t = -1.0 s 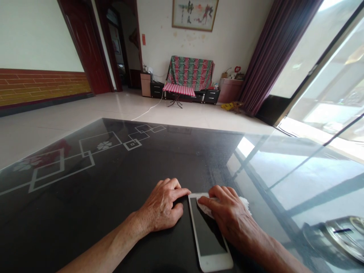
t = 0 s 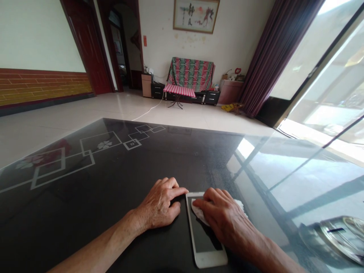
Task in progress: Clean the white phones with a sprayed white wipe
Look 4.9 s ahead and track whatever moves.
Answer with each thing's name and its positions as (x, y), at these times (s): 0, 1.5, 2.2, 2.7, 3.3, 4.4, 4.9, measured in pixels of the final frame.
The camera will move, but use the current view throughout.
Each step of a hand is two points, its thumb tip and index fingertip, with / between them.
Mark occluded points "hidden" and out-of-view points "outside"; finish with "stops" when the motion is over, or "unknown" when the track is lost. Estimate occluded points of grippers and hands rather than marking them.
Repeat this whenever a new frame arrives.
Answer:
white wipe with zigzag edges: (217, 210) (219, 204) (242, 242) (246, 253) (244, 252) (233, 226) (248, 262)
left hand: (176, 203)/(189, 194) (175, 202)/(189, 194) (187, 226)/(188, 191) outside/(189, 196) (197, 270)/(191, 190) (200, 271)/(191, 189) outside/(192, 190)
right hand: (205, 209)/(195, 210) (210, 198)/(200, 198) (224, 234)/(211, 230) (227, 242)/(212, 236) (225, 243)/(212, 238) (218, 219)/(207, 219) (230, 255)/(221, 260)

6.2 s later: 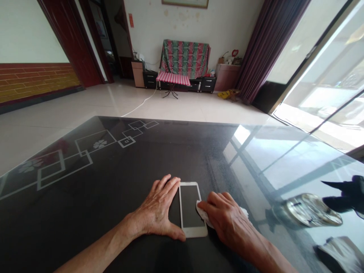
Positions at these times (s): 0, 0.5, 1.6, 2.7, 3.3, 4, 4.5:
white wipe with zigzag edges: (218, 213) (216, 212) (221, 227) (205, 191) (208, 191) (205, 191) (208, 191)
right hand: (207, 210)/(200, 214) (203, 210)/(198, 215) (208, 219)/(199, 223) (192, 186)/(187, 188) (192, 185)/(186, 186) (190, 186)/(185, 186) (193, 185)/(188, 187)

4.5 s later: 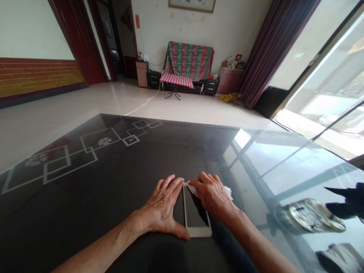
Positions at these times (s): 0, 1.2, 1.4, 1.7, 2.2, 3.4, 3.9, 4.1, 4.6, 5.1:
white wipe with zigzag edges: (212, 192) (220, 199) (221, 204) (221, 212) (227, 237) (216, 196) (225, 221) (231, 230) (224, 216) (209, 217)
right hand: (197, 185)/(191, 187) (205, 187)/(202, 192) (205, 189)/(203, 194) (207, 197)/(205, 203) (211, 217)/(206, 221) (205, 183)/(202, 188) (209, 206)/(208, 216) (213, 219)/(210, 227) (204, 210)/(199, 216) (216, 218)/(201, 207)

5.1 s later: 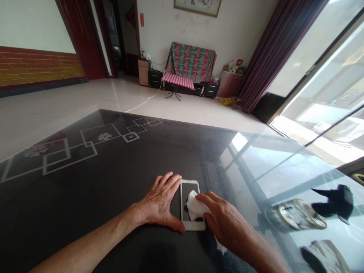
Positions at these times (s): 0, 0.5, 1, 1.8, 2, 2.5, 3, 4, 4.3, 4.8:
white wipe with zigzag edges: (204, 212) (204, 223) (205, 228) (199, 213) (203, 234) (201, 220) (201, 203) (197, 207) (201, 226) (207, 234)
right hand: (211, 214)/(197, 203) (203, 214)/(194, 211) (201, 212)/(198, 220) (195, 194)/(186, 193) (198, 215)/(186, 216) (197, 206)/(188, 206) (200, 191)/(190, 187) (194, 194)/(187, 193) (195, 212)/(186, 210) (206, 224)/(193, 223)

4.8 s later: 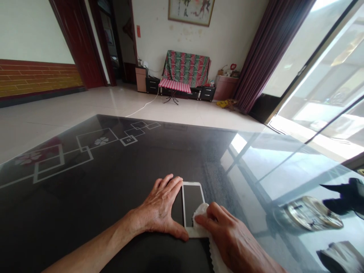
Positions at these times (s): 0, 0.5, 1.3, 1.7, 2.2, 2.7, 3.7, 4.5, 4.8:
white smartphone: (195, 209) (195, 208) (195, 207) (195, 207) (194, 212) (190, 210) (189, 204) stops
white wipe with zigzag edges: (213, 240) (210, 202) (208, 203) (208, 206) (211, 216) (220, 241) (217, 235) (211, 221) (204, 224)
right hand: (211, 228)/(197, 228) (207, 189)/(196, 188) (205, 187)/(195, 184) (207, 189)/(198, 187) (212, 196)/(204, 195) (223, 216)/(210, 209) (215, 209)/(206, 214) (210, 198)/(201, 202) (204, 200)/(194, 203)

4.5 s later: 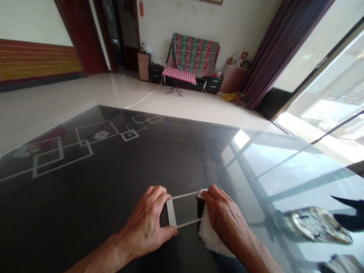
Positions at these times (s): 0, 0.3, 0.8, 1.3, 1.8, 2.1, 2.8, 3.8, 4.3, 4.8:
white wipe with zigzag edges: (212, 227) (205, 229) (193, 233) (213, 227) (212, 226) (206, 227) (200, 230) (191, 234) (189, 235) (188, 235)
right hand: (213, 202)/(203, 205) (206, 204)/(196, 206) (192, 208)/(183, 212) (213, 200)/(204, 205) (211, 199)/(203, 204) (205, 202)/(198, 207) (198, 204)/(191, 210) (188, 206)/(182, 213) (185, 208)/(180, 214) (184, 207)/(178, 214)

